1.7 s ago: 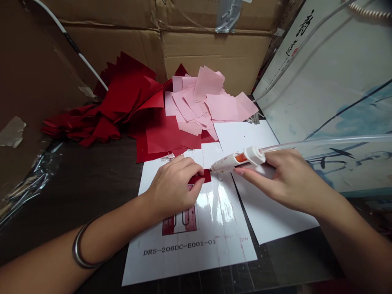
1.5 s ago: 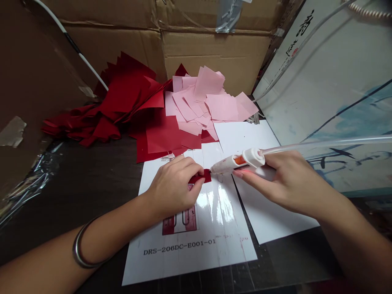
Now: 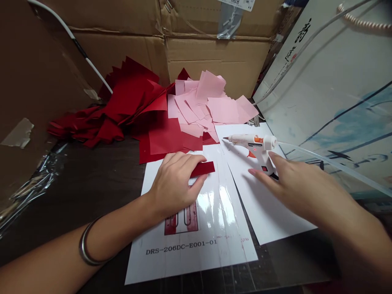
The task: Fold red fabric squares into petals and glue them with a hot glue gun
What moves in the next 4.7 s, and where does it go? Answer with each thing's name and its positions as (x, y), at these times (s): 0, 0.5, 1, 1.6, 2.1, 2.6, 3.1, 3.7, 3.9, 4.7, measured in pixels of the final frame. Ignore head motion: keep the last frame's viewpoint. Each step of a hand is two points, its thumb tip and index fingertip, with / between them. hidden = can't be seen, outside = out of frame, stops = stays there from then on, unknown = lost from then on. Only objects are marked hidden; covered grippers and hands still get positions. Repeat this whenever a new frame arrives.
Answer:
folded red fabric petal: (202, 169) (213, 177) (216, 181) (221, 189) (219, 193) (218, 197) (219, 190) (220, 190) (222, 190) (222, 195)
left hand: (205, 174)/(205, 164) (210, 180)/(218, 170) (212, 184)/(221, 181) (221, 190)/(222, 193) (216, 183)/(219, 183) (221, 189)/(225, 187) (222, 193)/(230, 191) (223, 191)/(230, 194) (222, 189)/(228, 192) (217, 186)/(231, 187)
right hand: (256, 173)/(269, 174) (218, 187)/(220, 178) (228, 187)/(220, 180) (230, 188)/(226, 191) (227, 184)/(224, 189) (226, 186)/(223, 188) (234, 193)/(230, 194) (234, 193)/(229, 193) (234, 190)/(231, 190) (230, 186)/(229, 184)

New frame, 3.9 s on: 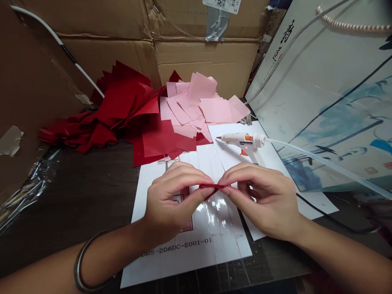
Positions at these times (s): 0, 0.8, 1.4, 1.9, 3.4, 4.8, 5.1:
folded red fabric petal: (212, 189) (212, 194) (209, 203) (212, 199) (221, 196) (221, 197) (214, 202)
left hand: (212, 188)/(217, 190) (207, 185)/(220, 185) (213, 189)/(227, 181) (198, 171)/(204, 177) (206, 177)/(209, 188) (209, 179)/(209, 182) (212, 184)/(213, 190)
right hand: (224, 189)/(221, 188) (220, 185)/(220, 182) (211, 194)/(209, 194) (213, 190)/(215, 191) (214, 182)/(213, 189) (214, 182)/(212, 185) (213, 182)/(212, 185)

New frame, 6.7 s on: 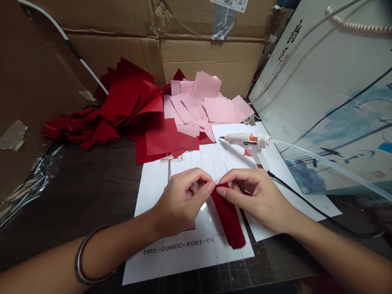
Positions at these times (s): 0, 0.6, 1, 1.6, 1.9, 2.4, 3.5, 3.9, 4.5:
folded red fabric petal: (229, 216) (211, 202) (102, 106) (83, 119) hidden hidden hidden hidden hidden
red fabric square: (123, 96) (123, 96) (123, 96) (123, 96) (123, 96) (57, 26) (211, 167) (213, 170) (217, 173)
left hand: (214, 182)/(212, 192) (216, 180)/(211, 198) (96, 79)/(103, 95) (109, 99)/(90, 101) (118, 110)/(114, 91) (53, 29)/(38, 14) (203, 170)/(200, 166) (198, 170)/(196, 157) (199, 172)/(195, 152)
right hand: (217, 190)/(219, 196) (220, 181)/(218, 191) (216, 173)/(214, 181) (214, 174)/(213, 183) (214, 176)/(213, 184) (215, 174)/(212, 180) (228, 165)/(228, 162) (223, 171)/(217, 165) (228, 172)/(217, 166)

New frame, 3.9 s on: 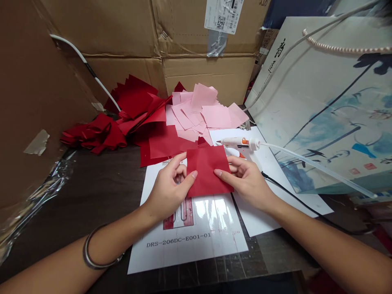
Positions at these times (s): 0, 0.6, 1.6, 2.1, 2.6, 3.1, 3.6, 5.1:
left hand: (196, 171)/(194, 159) (196, 172)/(193, 155) (201, 182)/(205, 182) (204, 185)/(206, 188) (201, 185)/(210, 183) (207, 185)/(206, 181) (205, 185)/(212, 178) (207, 189)/(211, 171)
right hand: (217, 171)/(212, 166) (220, 171)/(212, 166) (213, 194)/(202, 191) (218, 182)/(208, 170) (219, 183)/(209, 169) stops

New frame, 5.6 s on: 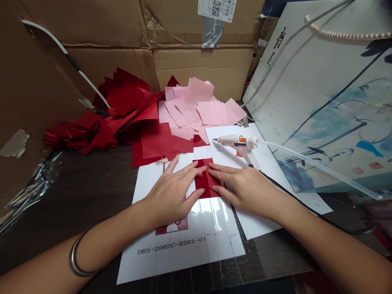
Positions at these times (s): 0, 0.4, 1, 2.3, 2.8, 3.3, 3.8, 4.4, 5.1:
left hand: (202, 190)/(206, 172) (202, 190)/(207, 171) (203, 191)/(207, 169) (204, 192)/(208, 172) (197, 190)/(205, 171) (199, 186)/(206, 175) (202, 195)/(204, 169) (188, 183)/(195, 174) (190, 180)/(199, 157)
right hand: (217, 185)/(207, 170) (219, 182)/(211, 168) (216, 186)/(207, 173) (209, 192)/(206, 180) (200, 221)/(200, 192) (210, 254)/(201, 214) (203, 215)/(197, 194) (203, 218)/(195, 191) (203, 220)/(196, 194)

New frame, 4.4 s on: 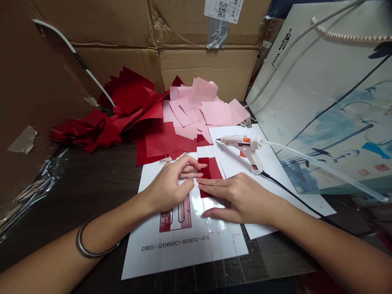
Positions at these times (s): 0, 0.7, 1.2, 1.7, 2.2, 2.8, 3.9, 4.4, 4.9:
left hand: (192, 181)/(199, 173) (193, 179)/(203, 156) (195, 178)/(207, 169) (204, 182)/(207, 176) (203, 183)/(209, 170) (206, 187)/(209, 172) (202, 184)/(206, 170) (203, 186)/(206, 168) unknown
right hand: (207, 217)/(198, 189) (207, 218)/(200, 193) (206, 218)/(199, 193) (223, 179)/(213, 167) (232, 185)/(241, 187) (242, 155)/(249, 154) (238, 154)/(227, 153) (235, 155)/(230, 159) (235, 156)/(231, 161)

